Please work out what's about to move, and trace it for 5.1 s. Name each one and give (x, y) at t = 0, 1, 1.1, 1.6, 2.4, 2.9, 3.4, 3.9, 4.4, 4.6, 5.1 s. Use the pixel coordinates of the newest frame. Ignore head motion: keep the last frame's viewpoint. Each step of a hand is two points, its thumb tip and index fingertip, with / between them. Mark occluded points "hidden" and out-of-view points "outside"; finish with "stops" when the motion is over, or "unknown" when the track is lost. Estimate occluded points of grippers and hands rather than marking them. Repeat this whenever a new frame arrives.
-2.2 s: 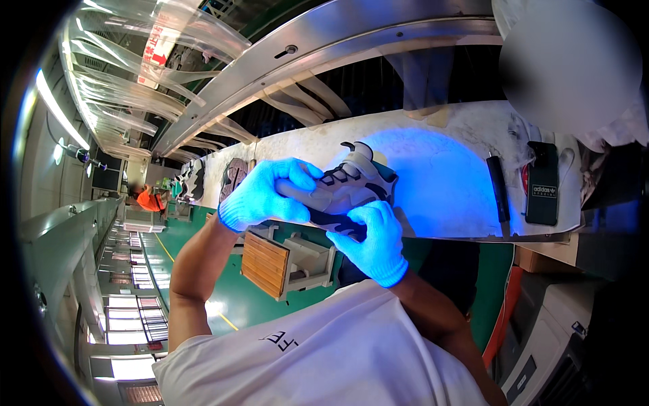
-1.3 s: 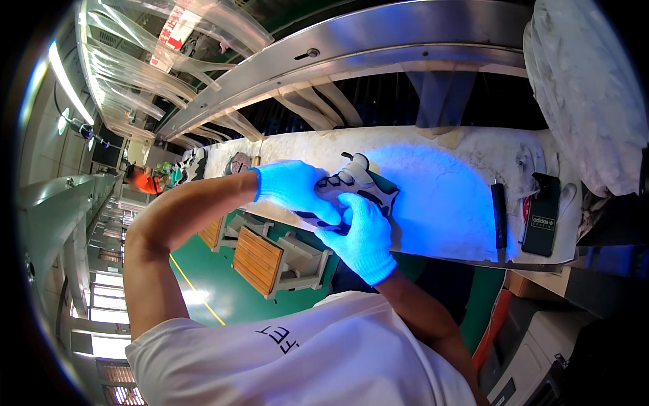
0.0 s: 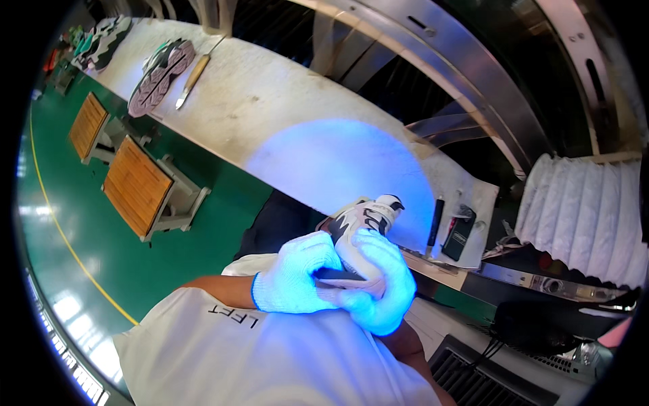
white, gray and pink sneaker with teal lining: (355, 244) (376, 238) (382, 241) (373, 249) (372, 231) (379, 235) (383, 242) (393, 229) (376, 177) (371, 190) (369, 164)
left hand: (350, 293)/(333, 269) (382, 312)/(377, 292) (387, 310)/(385, 289) (355, 294)/(352, 251) (353, 306)/(358, 294) (361, 315)/(374, 282) (369, 314)/(378, 282) (373, 311)/(378, 269) (384, 247)/(400, 215) (351, 222)/(364, 191) (366, 225)/(368, 208)
right hand: (336, 292)/(368, 241) (371, 314)/(401, 276) (373, 314)/(405, 280) (372, 312)/(402, 267) (348, 316)/(378, 277) (359, 326)/(392, 303) (378, 309)/(391, 294) (384, 297)/(397, 281) (372, 248)/(393, 218) (358, 240)/(386, 198) (356, 228)/(383, 190)

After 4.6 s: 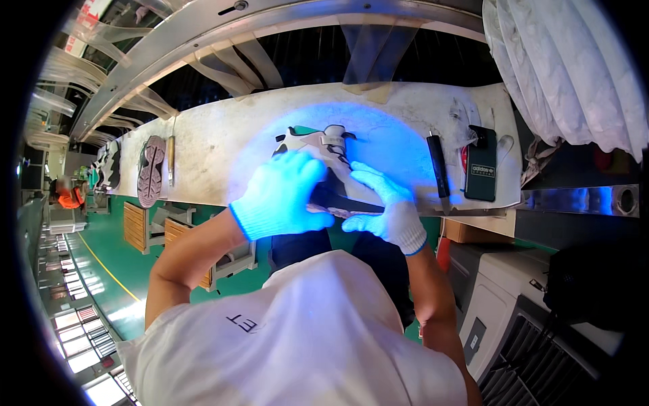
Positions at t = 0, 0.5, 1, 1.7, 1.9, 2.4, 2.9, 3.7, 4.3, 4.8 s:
white, gray and pink sneaker with teal lining: (330, 173) (310, 150) (308, 148) (307, 192) (311, 187) (304, 180) (290, 176) (308, 184) (335, 152) (322, 158)
left hand: (325, 215)/(317, 179) (340, 211)/(331, 194) (373, 206)/(349, 170) (367, 230)/(359, 203) (364, 233)/(365, 198) (361, 229)/(359, 196) (350, 222)/(347, 190) (269, 186)/(266, 153) (306, 185)/(306, 121) (288, 181)/(313, 117)
right hand: (344, 229)/(356, 171) (333, 218)/(345, 166) (360, 207)/(357, 174) (364, 177)/(372, 186) (383, 159)/(381, 176) (374, 198)/(369, 183) (344, 195)/(336, 180) (365, 136)/(360, 138) (391, 172)/(381, 105) (363, 184)/(370, 79)

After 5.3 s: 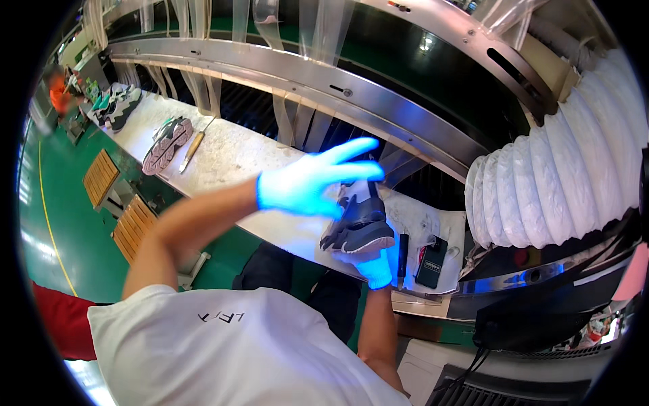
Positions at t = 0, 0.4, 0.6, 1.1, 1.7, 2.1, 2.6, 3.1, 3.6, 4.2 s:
white, gray and pink sneaker with teal lining: (359, 215) (343, 223) (340, 225) (334, 225) (353, 235) (367, 230) (362, 235) (306, 290) stops
left hand: (329, 223)/(361, 173) (338, 255)/(335, 200) (332, 254)/(331, 205) (329, 257)/(326, 205) (329, 250)/(332, 210) (333, 252)/(338, 207) (331, 255)/(336, 221) (301, 328)/(296, 277) (304, 328)/(296, 275) (296, 323)/(297, 298)
right hand: (331, 256)/(349, 218) (365, 225)/(349, 207) (361, 227)/(344, 210) (359, 227)/(336, 213) (333, 246)/(340, 230) (343, 248)/(347, 235) (335, 251)/(346, 230) (291, 324)/(311, 290) (303, 321)/(320, 302) (302, 326)/(315, 306)

